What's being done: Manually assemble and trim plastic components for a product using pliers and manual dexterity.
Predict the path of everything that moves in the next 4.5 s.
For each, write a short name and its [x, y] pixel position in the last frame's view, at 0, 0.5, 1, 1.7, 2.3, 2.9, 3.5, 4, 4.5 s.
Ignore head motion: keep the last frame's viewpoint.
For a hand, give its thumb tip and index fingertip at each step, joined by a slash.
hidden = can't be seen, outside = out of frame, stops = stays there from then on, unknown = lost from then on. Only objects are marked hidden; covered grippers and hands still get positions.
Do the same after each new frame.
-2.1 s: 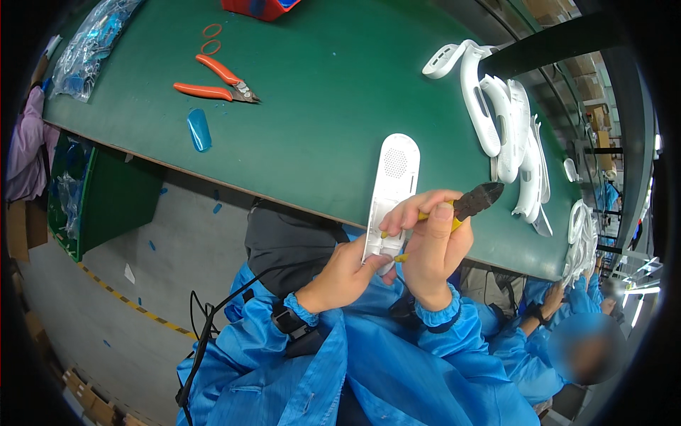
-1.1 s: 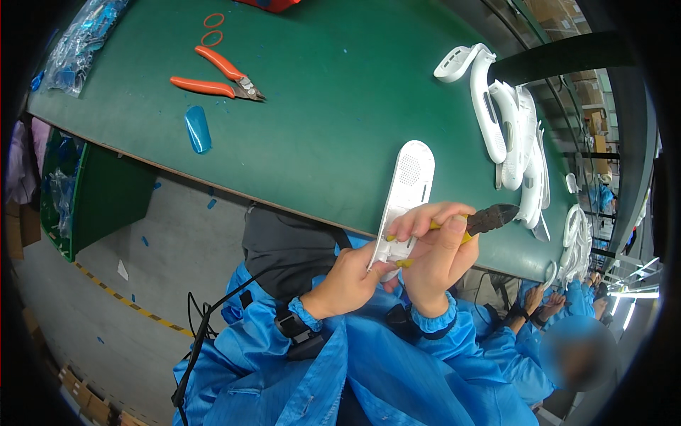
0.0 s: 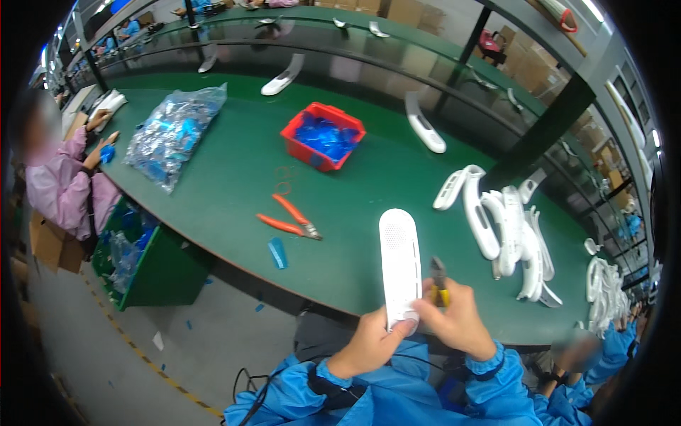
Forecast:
yellow-handled cutting pliers: [439, 283] [435, 137] [451, 122] [489, 149] [443, 244] [467, 280] [456, 293] [455, 298] [459, 298]
white perforated plastic shell: [400, 268] [413, 136] [453, 186] stops
white perforated plastic shell: [422, 126] [422, 126] [442, 133] [446, 196] [413, 327] stops
left hand: [410, 322]/[414, 309] [389, 286]/[389, 268] [385, 283]/[387, 272] [372, 278]/[360, 251] [380, 320]/[420, 336] [391, 322]/[426, 337] stops
right hand: [418, 300]/[424, 288] [437, 148]/[439, 141] [446, 139]/[455, 128] [477, 179]/[481, 171] [441, 253]/[428, 253] [465, 279]/[445, 286] [446, 292]/[434, 297] [444, 296]/[433, 300] [447, 297]/[435, 301]

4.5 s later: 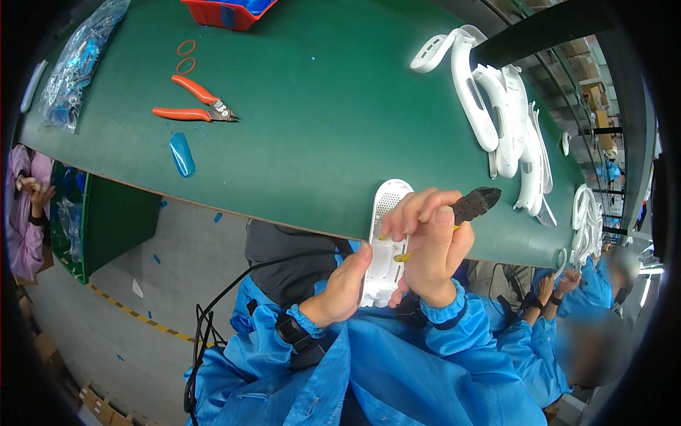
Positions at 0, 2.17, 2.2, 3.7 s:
yellow-handled cutting pliers: [461, 212] [468, 207] [468, 206] [486, 188]
white perforated plastic shell: [386, 245] [388, 248] [388, 246] [394, 224]
left hand: [358, 238]/[405, 255] [361, 242]/[404, 265] [362, 242]/[405, 264] [390, 275]/[392, 242]
right hand: [443, 210]/[422, 211] [456, 202]/[437, 208] [454, 201]/[436, 207] [474, 179]/[458, 183]

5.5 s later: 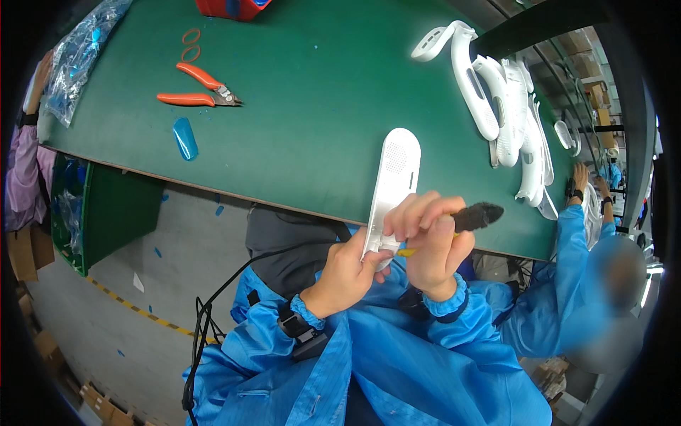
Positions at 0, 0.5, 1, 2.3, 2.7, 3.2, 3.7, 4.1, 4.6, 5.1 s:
yellow-handled cutting pliers: [461, 220] [450, 233] [469, 196] [455, 172] outside [515, 43] [531, 54] [558, 78] [596, 124] [568, 167]
white perforated plastic shell: [393, 193] [395, 192] [394, 194] [362, 156] outside [539, 78] stops
white perforated plastic shell: hidden hidden hidden [465, 3] [465, 3] [465, 3] [465, 3] [502, 30] [557, 89] [462, 113]
left hand: [384, 250]/[387, 231] [386, 249]/[388, 234] [388, 255]/[396, 246] [389, 231]/[400, 221] [366, 173]/[364, 143] [349, 170]/[348, 154] [358, 168]/[360, 159] [358, 168]/[363, 162] [355, 168]/[358, 160] [409, 186]/[432, 113]
right hand: [443, 219]/[424, 216] [437, 225]/[421, 223] [456, 191]/[434, 191] [418, 190]/[441, 157] outside [517, 48]/[527, 45] [525, 59]/[530, 58] [504, 60]/[516, 59] [577, 114]/[586, 105] [535, 185]/[560, 131]

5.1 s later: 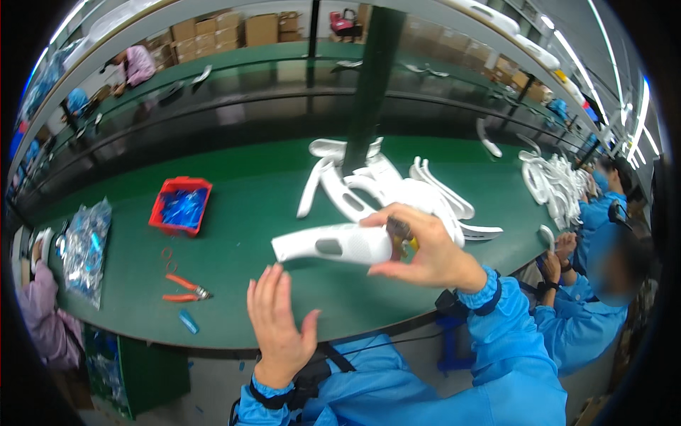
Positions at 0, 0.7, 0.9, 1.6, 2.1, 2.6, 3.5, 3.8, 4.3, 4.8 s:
yellow-handled cutting pliers: [401, 236] [349, 281] [351, 276] [348, 272] [351, 269] [350, 266] [325, 291] [327, 290] [327, 291] [339, 288]
white perforated plastic shell: [332, 245] [289, 301] [284, 302] [337, 344] [339, 341] [334, 340] stops
left hand: [312, 311]/[287, 274] [306, 317]/[275, 285] [301, 326]/[281, 292] [305, 343]/[349, 341] [308, 340]/[354, 344] [307, 341]/[352, 345] [308, 341]/[350, 340] [309, 341]/[351, 341] [311, 343]/[353, 346] [313, 343]/[357, 347]
right hand: [379, 269]/[374, 222] [327, 331]/[318, 228] [336, 314]/[317, 264] [348, 278]/[333, 272] [351, 270]/[341, 279] [351, 266]/[333, 274] [314, 295]/[310, 302] [317, 295]/[311, 303] [316, 296]/[316, 303] [328, 292]/[325, 299]

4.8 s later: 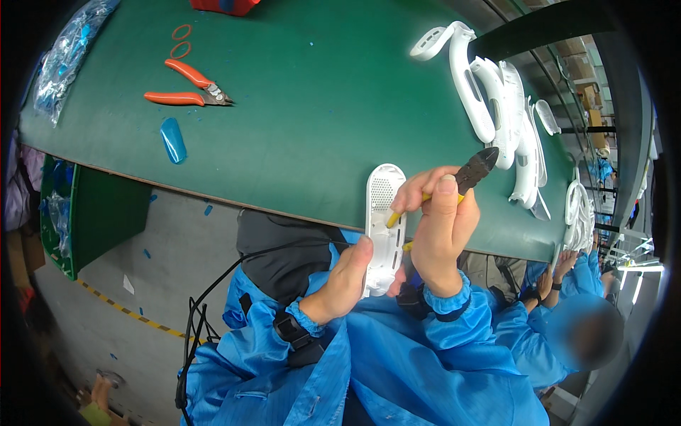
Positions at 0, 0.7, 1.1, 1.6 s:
white perforated plastic shell: [383, 231] [384, 230] [384, 230] [381, 204]
left hand: [358, 234]/[403, 258] [360, 234]/[403, 262] [367, 246]/[400, 254] [376, 260]/[380, 244]
right hand: [447, 178]/[426, 182] [448, 175]/[426, 181] [439, 172]/[422, 172] [462, 170]/[433, 185]

